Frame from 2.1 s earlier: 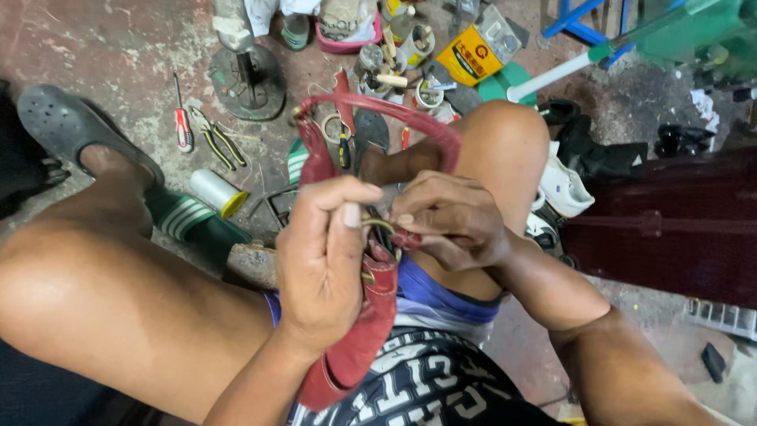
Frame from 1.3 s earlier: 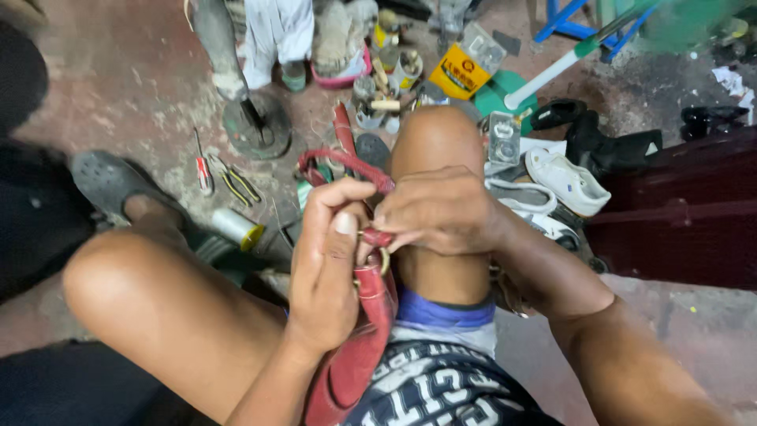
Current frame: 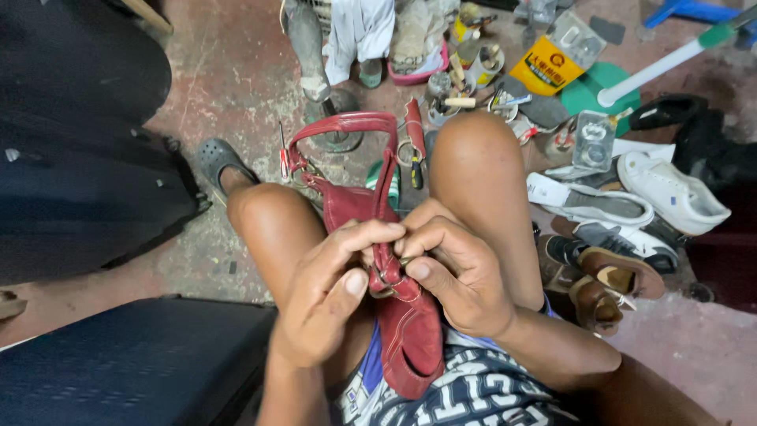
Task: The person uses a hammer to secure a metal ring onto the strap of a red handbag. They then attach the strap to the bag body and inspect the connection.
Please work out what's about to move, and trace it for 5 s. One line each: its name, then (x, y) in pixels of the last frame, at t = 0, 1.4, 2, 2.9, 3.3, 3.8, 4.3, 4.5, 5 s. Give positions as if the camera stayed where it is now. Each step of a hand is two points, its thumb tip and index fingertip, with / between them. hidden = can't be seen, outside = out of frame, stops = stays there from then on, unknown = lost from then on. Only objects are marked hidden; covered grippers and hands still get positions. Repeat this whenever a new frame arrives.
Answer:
red leather handbag with strap: (396, 302) (411, 258) (415, 258) (415, 301) (414, 300) (417, 269) (370, 246) (372, 243) (373, 281)
left hand: (359, 274)/(388, 229) (393, 224)/(372, 204) (399, 233)/(390, 189) outside (163, 38)/outside unknown
right hand: (411, 269)/(407, 259) (404, 184)/(407, 186) (407, 243)/(408, 179) (440, 287)/(437, 262) (449, 270)/(442, 244) (444, 233)/(441, 208) (443, 176)/(432, 154) (446, 165)/(436, 147) (459, 162)/(445, 131)

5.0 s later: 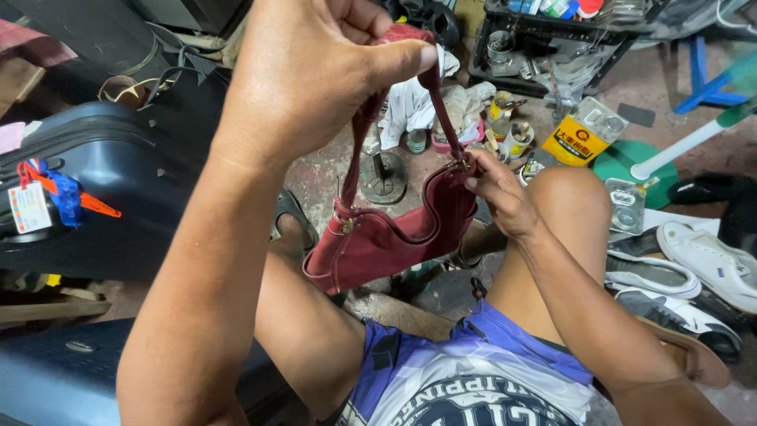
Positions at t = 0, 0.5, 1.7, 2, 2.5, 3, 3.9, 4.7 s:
red leather handbag with strap: (390, 243) (398, 232) (368, 143) (368, 158) (363, 145) (374, 143) (383, 144) (375, 140)
left hand: (430, 51)/(397, 51) (410, 40)/outside (278, 99)/(260, 79) (284, 99)/(266, 80) (281, 103)/(264, 85) (288, 95)/(281, 75) (295, 111)/(322, 107) (305, 108)/(293, 81)
right hand: (466, 183)/(457, 161) (441, 152)/(434, 148) (418, 141)/(426, 127) (428, 145)/(435, 137) (419, 139)/(425, 130) (426, 137)/(432, 125) stops

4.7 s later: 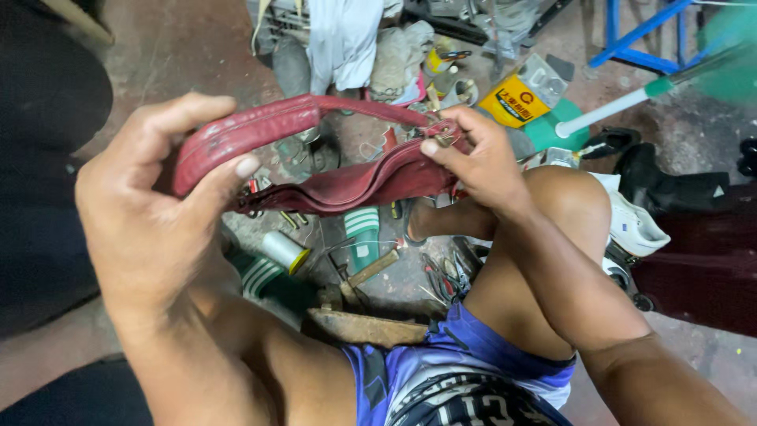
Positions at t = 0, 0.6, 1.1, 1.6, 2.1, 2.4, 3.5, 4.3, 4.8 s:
red leather handbag with strap: (367, 183) (387, 183) (481, 149) (475, 151) (486, 145) (471, 147) (398, 199) (404, 196) (431, 210)
left hand: (253, 162)/(217, 108) (296, 199)/(259, 133) (399, 208)/(378, 164) (390, 209)/(382, 182) (378, 225)/(366, 220) (391, 188)/(379, 182) (387, 202)/(385, 191) (381, 188)/(381, 192) (408, 221)/(401, 186)
right hand: (426, 149)/(429, 130) (420, 162)/(427, 142) (403, 189)/(411, 160) (407, 195)/(411, 168) (412, 196)/(394, 174) (411, 201)/(397, 176) (404, 176)/(397, 168) (406, 184)/(399, 169) (418, 185)/(418, 175)

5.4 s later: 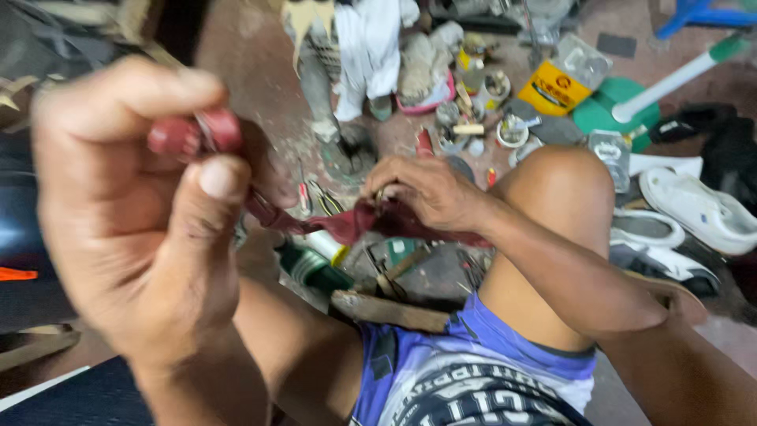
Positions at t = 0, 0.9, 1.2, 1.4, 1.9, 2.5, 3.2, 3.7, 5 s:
red leather handbag with strap: (378, 222) (356, 276) (298, 336) (317, 291) (344, 249) (338, 244) (350, 237) (336, 236) (335, 231)
left hand: (175, 184)/(154, 122) outside (172, 197)/(213, 200) (205, 167)/(238, 182) (338, 228)/(348, 212) (335, 226)/(330, 210) (332, 223)/(327, 212) (324, 208)/(315, 201) (331, 212)/(326, 199)
right hand: (386, 189)/(375, 191) (433, 231)/(419, 228) (380, 243)/(351, 220) (312, 242)/(296, 235) (334, 172)/(331, 167) (366, 137)/(360, 133) (395, 111)/(394, 124) (370, 167)/(362, 148) (362, 141)/(369, 137)

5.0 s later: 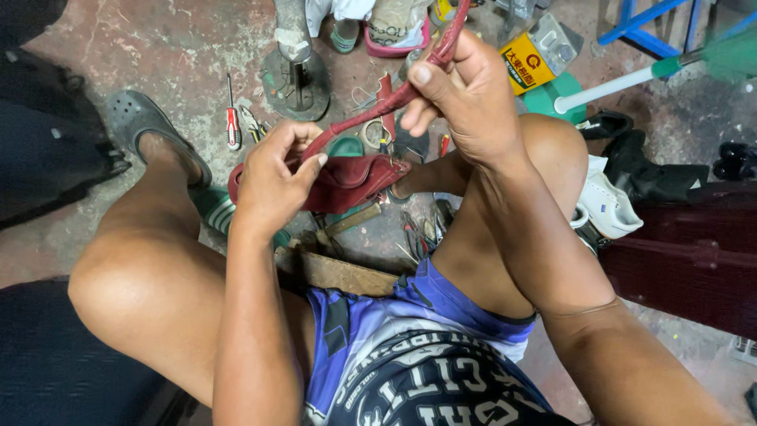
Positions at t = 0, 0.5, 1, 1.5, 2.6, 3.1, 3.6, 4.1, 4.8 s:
red leather handbag with strap: (341, 181) (347, 186) (346, 187) (340, 186) (346, 183) (348, 179) (361, 169) (374, 169) (352, 156)
left hand: (329, 154)/(324, 135) (333, 151)/(347, 149) (333, 162)/(339, 142) (331, 144)/(330, 137) (270, 120)/(289, 116) (260, 115)/(278, 115) (256, 112)/(275, 109) (348, 116)/(361, 115) (320, 124)/(318, 137)
right hand: (418, 65)/(419, 62) (438, 44)/(419, 55) (430, 35)/(419, 36) (434, 81)/(431, 37) (432, 48)/(428, 51) (467, 31)/(475, 32) (546, 58)/(534, 29) (486, 43)/(496, 34) (493, 15)/outside

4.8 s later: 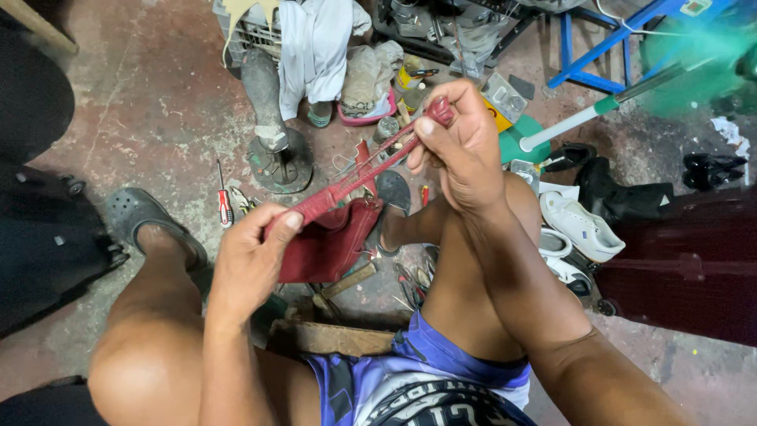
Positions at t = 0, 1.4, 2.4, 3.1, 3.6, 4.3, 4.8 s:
red leather handbag with strap: (325, 243) (322, 248) (286, 287) outside outside (327, 274) (290, 224)
left hand: (295, 217)/(296, 226) (297, 245)/(299, 224) (272, 266)/(264, 231) unknown
right hand: (424, 120)/(433, 105) (446, 126)/(445, 123) (527, 111)/(522, 122) outside/(729, 160) outside (475, 368)/(469, 360) (466, 391)/(456, 380)

